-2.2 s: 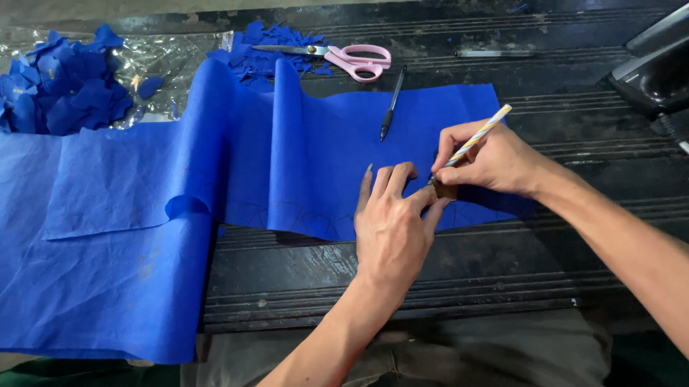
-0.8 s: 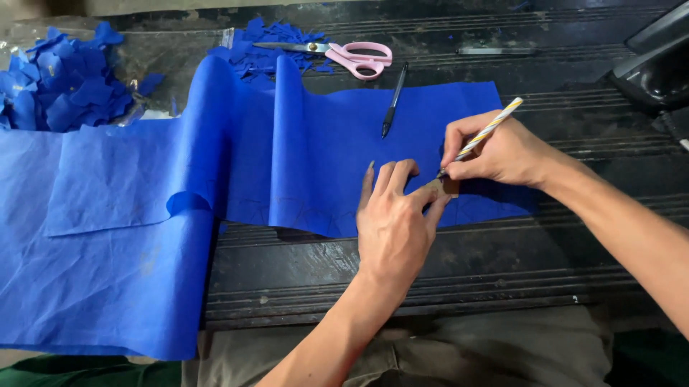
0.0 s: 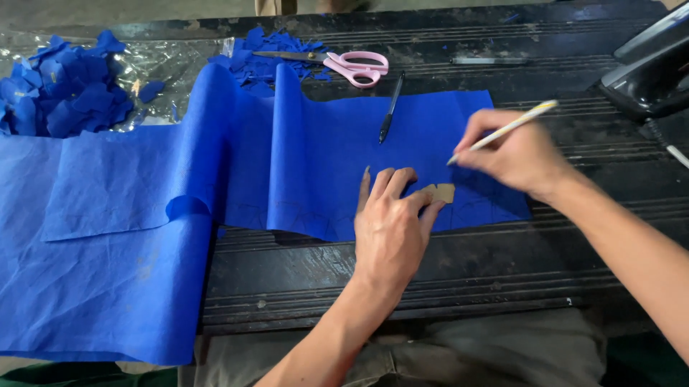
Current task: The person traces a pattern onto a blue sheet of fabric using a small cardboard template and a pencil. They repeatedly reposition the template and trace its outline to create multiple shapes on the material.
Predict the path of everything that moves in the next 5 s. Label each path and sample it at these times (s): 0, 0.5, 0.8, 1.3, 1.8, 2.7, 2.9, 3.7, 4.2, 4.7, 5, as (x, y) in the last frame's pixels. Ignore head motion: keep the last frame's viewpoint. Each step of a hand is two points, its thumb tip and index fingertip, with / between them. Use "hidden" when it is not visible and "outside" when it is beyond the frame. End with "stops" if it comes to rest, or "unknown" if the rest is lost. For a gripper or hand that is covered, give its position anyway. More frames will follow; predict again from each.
yellow and white striped pencil: (503, 131) (543, 175) (524, 184) (521, 177) (520, 178) (521, 180) (520, 183) (521, 185) (534, 211) (532, 210) (525, 209)
small cardboard template: (441, 193) (402, 196) (407, 200) (405, 198) (403, 193) (395, 180) (396, 178) (398, 185) (412, 190) (425, 195) (433, 198)
long blue fabric sheet: (317, 164) (317, 164) (317, 164) (317, 164) (317, 164) (317, 164) (317, 164) (314, 161) (338, 171) stops
left hand: (441, 202)/(430, 201) (411, 184)/(400, 201) (435, 199)/(426, 174) (439, 209)/(422, 174) (418, 191)/(414, 178) (432, 201)/(423, 168) (432, 201)/(424, 168) (431, 204)/(424, 169) (467, 209)/(459, 167) (465, 206)/(461, 164) (461, 204)/(461, 164)
right hand: (449, 159)/(458, 147) (483, 178)/(487, 173) (468, 186)/(476, 188) (463, 183)/(475, 182) (462, 180)/(477, 184) (464, 185)/(477, 188) (463, 191)/(475, 191) (463, 186)/(474, 188) (479, 192)/(487, 191) (480, 191)/(487, 195) (475, 193)/(484, 198)

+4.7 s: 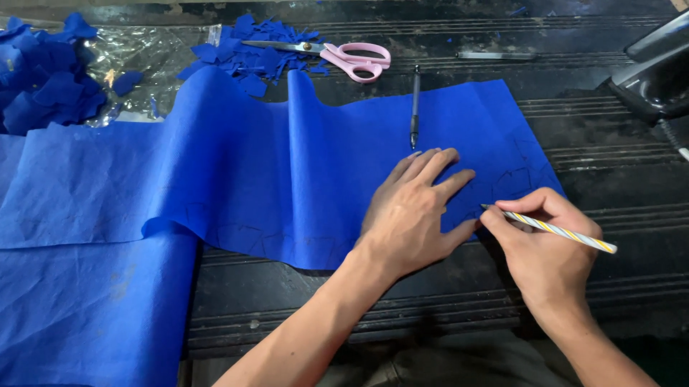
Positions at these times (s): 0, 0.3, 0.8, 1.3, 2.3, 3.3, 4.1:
yellow and white striped pencil: (549, 227) (541, 224) (543, 228) (546, 231) (550, 231) (546, 233) (532, 236)
right hand: (491, 204)/(499, 208) (485, 206)/(495, 212) (491, 208)/(502, 214) (493, 208)/(502, 214) (500, 203)/(514, 218) (498, 204)/(510, 218) (483, 206)/(494, 220)

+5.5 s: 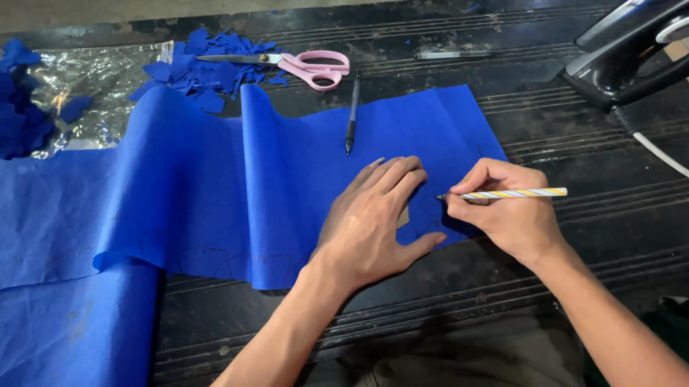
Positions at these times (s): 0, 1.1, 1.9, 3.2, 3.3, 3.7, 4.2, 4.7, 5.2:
yellow and white striped pencil: (503, 195) (501, 193) (504, 194) (508, 197) (508, 200) (509, 205) (499, 211) stops

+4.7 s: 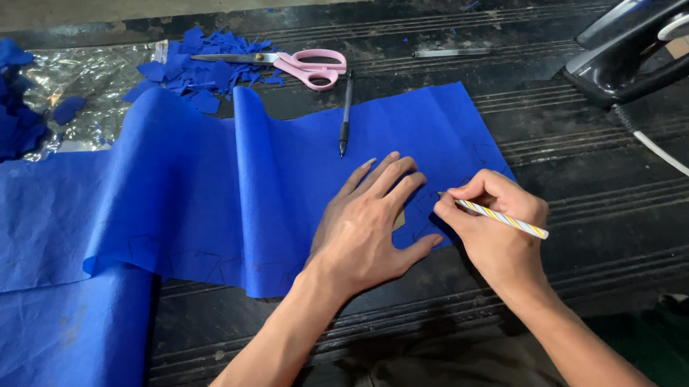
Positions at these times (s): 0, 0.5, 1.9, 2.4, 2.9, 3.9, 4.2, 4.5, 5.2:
yellow and white striped pencil: (493, 214) (495, 213) (494, 212) (496, 215) (493, 219) (496, 218) (499, 215) (496, 218) (527, 211)
left hand: (439, 240)/(425, 181) (438, 238)/(432, 175) (427, 239)/(410, 183) stops
right hand: (447, 193)/(457, 204) (449, 192)/(457, 202) (436, 199)/(446, 203) (438, 205)/(448, 208) (438, 206)/(449, 211) (443, 199)/(456, 208) (445, 195)/(458, 206) (443, 198)/(455, 209) (473, 186)/(485, 197)

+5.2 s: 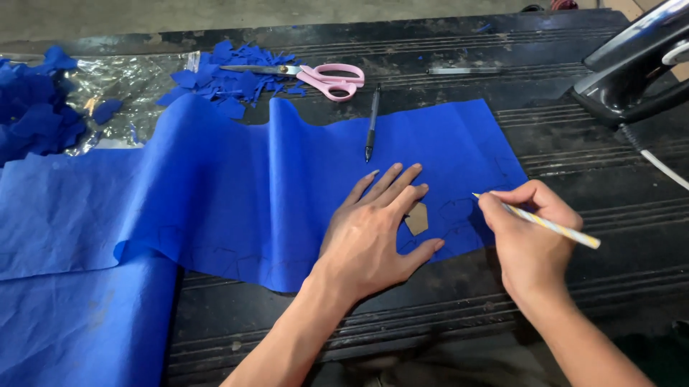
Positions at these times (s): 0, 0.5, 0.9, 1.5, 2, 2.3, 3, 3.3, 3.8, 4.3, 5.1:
yellow and white striped pencil: (536, 219) (502, 207) (500, 206) (504, 208) (504, 209) (508, 200) (509, 196) (509, 200) (504, 193) stops
right hand: (484, 194)/(496, 205) (447, 219)/(462, 218) (447, 217)/(462, 216) (448, 218)/(468, 219) (447, 219)/(467, 217) (453, 211)/(468, 209) (455, 220)/(486, 216) (453, 222)/(479, 219) (451, 213)/(472, 207) (454, 218)/(479, 212) (452, 214)/(477, 210)

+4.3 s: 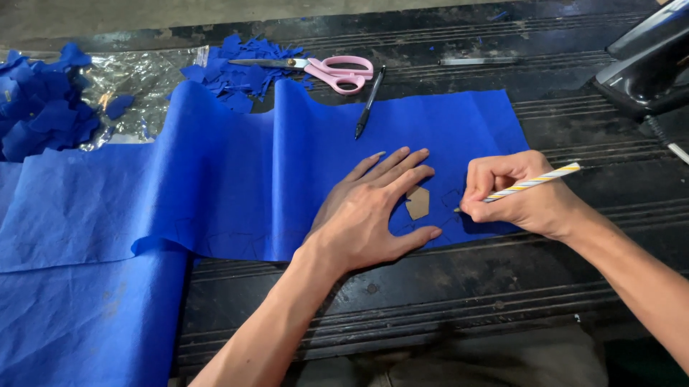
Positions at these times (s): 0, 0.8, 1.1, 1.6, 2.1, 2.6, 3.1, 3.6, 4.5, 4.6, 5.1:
yellow and white striped pencil: (518, 187) (517, 184) (519, 188) (556, 214) (536, 232) (531, 235) (547, 233) (577, 192) (497, 204) (496, 206) (503, 207)
small cardboard template: (418, 203) (418, 203) (418, 203) (418, 203) (418, 203) (418, 203) (418, 203) (421, 207) (430, 213) stops
long blue fabric sheet: (314, 175) (314, 175) (314, 175) (317, 182) (317, 189) stops
left hand: (439, 232)/(434, 174) (439, 231)/(435, 174) (439, 233)/(434, 174) (445, 230)/(435, 171) (449, 233)/(440, 175) (450, 232)/(439, 173) (450, 232)/(439, 175) (445, 214)/(424, 176) (414, 218)/(427, 192) (413, 218)/(425, 193) (425, 223)/(429, 217)
right hand: (462, 211)/(488, 205) (460, 207)/(486, 204) (464, 215)/(492, 206) (490, 203)/(502, 199) (478, 213)/(488, 221) (475, 212)/(486, 222) (495, 205)/(506, 218) (524, 156)/(529, 163) (444, 214)/(441, 194) (444, 214)/(439, 195) (445, 210)/(442, 189)

